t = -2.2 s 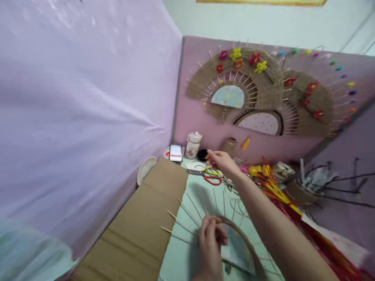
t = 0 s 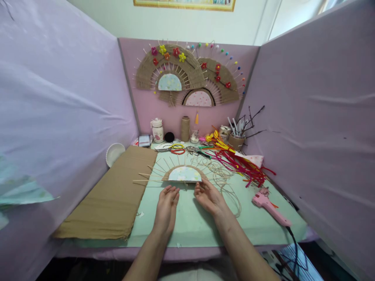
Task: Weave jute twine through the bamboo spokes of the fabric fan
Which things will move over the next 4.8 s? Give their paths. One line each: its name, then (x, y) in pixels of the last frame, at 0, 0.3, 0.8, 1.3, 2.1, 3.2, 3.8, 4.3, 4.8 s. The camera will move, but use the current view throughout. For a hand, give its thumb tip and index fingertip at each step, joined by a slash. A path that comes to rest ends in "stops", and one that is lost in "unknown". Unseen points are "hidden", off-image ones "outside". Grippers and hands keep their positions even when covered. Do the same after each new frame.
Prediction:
fabric fan with bamboo spokes: (185, 173) (185, 174) (175, 154) (168, 150) (173, 160) (174, 159) (185, 162) (183, 162) (176, 159)
left hand: (174, 190)/(171, 187) (179, 178)/(180, 177) (168, 156)/(169, 153) (158, 153)/(162, 148) (163, 161)/(167, 158) (166, 161)/(168, 156) (177, 166)/(175, 164) (204, 171)/(209, 174) (195, 168)/(202, 168)
right hand: (200, 178)/(202, 179) (201, 175)/(203, 181) (215, 173)/(211, 175) (227, 165)/(225, 168) unknown

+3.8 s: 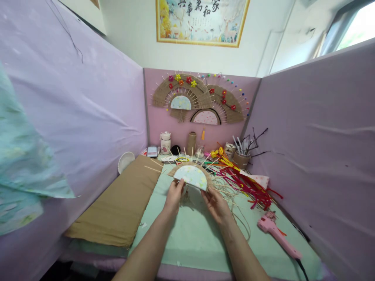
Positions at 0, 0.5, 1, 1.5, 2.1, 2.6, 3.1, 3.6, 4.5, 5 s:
fabric fan with bamboo spokes: (191, 175) (190, 175) (183, 171) (175, 172) (180, 173) (184, 175) stops
loose jute twine strand: (227, 195) (227, 195) (220, 194) (220, 196) (222, 189) (222, 189) (223, 190) (221, 190) (226, 192) (220, 186)
left hand: (183, 179)/(181, 176) (209, 185)/(213, 189) (200, 182)/(207, 182) (188, 181)/(197, 181) (190, 185)/(201, 189) (193, 191)/(204, 189) (196, 195)/(207, 199) (193, 189)/(205, 191) (193, 189)/(205, 192) (196, 192)/(207, 194)
right hand: (208, 187)/(210, 186) (209, 189)/(210, 187) (207, 213)/(205, 205) (233, 199)/(231, 201) (213, 198)/(215, 204) (215, 195)/(215, 197) (215, 196)/(215, 198) (219, 203)/(218, 203) (233, 204)/(234, 201) (218, 187)/(219, 190)

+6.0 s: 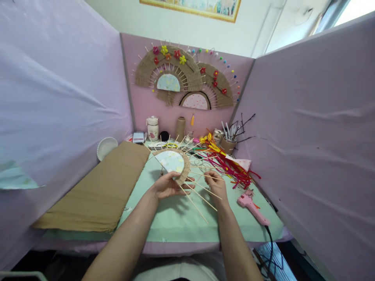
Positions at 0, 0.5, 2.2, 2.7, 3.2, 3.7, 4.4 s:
fabric fan with bamboo spokes: (172, 162) (168, 161) (179, 168) (178, 167) (181, 158) (178, 150) (174, 158)
pink hot glue gun: (251, 207) (251, 207) (251, 207) (251, 207) (251, 207) (250, 203) (253, 198)
loose jute twine strand: (205, 169) (206, 170) (221, 179) stops
left hand: (180, 175)/(191, 177) (178, 171)/(188, 174) (193, 179)/(199, 186) (194, 186)/(212, 176) (201, 163)/(215, 156) (199, 141)/(210, 139) (194, 153)/(205, 150)
right hand: (205, 172)/(205, 175) (211, 174)/(211, 178) (198, 181)/(194, 180) (203, 178)/(198, 177) (209, 193)/(203, 186) (254, 204)/(257, 199) (255, 202)/(253, 197)

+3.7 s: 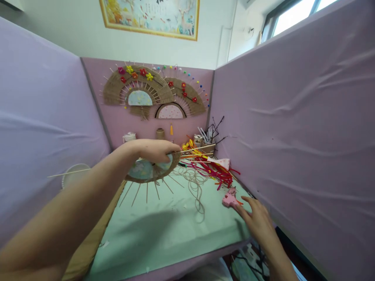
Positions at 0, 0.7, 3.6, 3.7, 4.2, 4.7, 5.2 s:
fabric fan with bamboo spokes: (148, 168) (147, 176) (138, 193) (138, 193) (136, 199) (149, 175) (148, 172)
pink hot glue gun: (233, 203) (234, 198) (214, 212) (213, 212) (210, 211) (216, 209) (220, 207)
left hand: (168, 154)/(179, 150) (166, 167)/(179, 161) (170, 192)/(184, 179) (171, 193)/(183, 179) (169, 194)/(184, 178) (160, 168)/(174, 156) (160, 175)/(175, 164)
right hand: (236, 204)/(239, 198) (234, 202)/(233, 196) (208, 221)/(192, 198) (207, 222)/(191, 201) (206, 220)/(197, 192) unknown

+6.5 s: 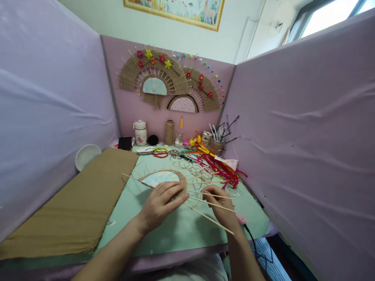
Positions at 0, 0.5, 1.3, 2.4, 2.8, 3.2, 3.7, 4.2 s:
fabric fan with bamboo spokes: (162, 179) (162, 181) (162, 184) (161, 190) stops
left hand: (177, 200)/(189, 195) (177, 202)/(189, 198) (175, 205)/(185, 205) (188, 222)/(185, 220) (193, 221)/(189, 215) (191, 219)/(190, 215) stops
right hand: (203, 191)/(203, 195) (199, 190)/(201, 197) (203, 192)/(205, 198) (197, 195)/(198, 201) (197, 196)/(198, 200) (196, 197)/(197, 202) (196, 198)/(197, 204) (199, 198)/(201, 204)

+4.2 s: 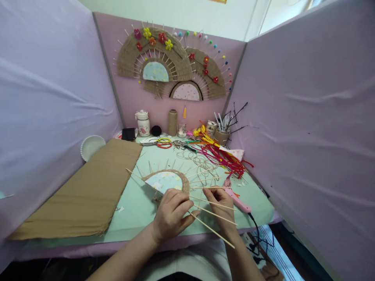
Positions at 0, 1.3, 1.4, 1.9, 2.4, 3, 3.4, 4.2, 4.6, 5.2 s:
pink hot glue gun: (237, 201) (237, 201) (237, 201) (237, 201) (237, 201) (237, 201) (237, 201) (233, 193) hidden hidden
left hand: (194, 210)/(195, 206) (194, 211)/(196, 206) (194, 211)/(196, 205) (194, 209)/(196, 206) (194, 211)/(196, 207) (194, 200)/(197, 199) (195, 201)/(201, 197) (194, 200)/(201, 197) (195, 202)/(202, 200) (198, 208)/(202, 203)
right hand: (204, 187)/(205, 193) (203, 189)/(205, 195) (203, 189)/(205, 195) (203, 190)/(204, 195) (203, 189)/(205, 196) (203, 189)/(206, 197) (202, 190)/(201, 194) (233, 199)/(235, 194) unknown

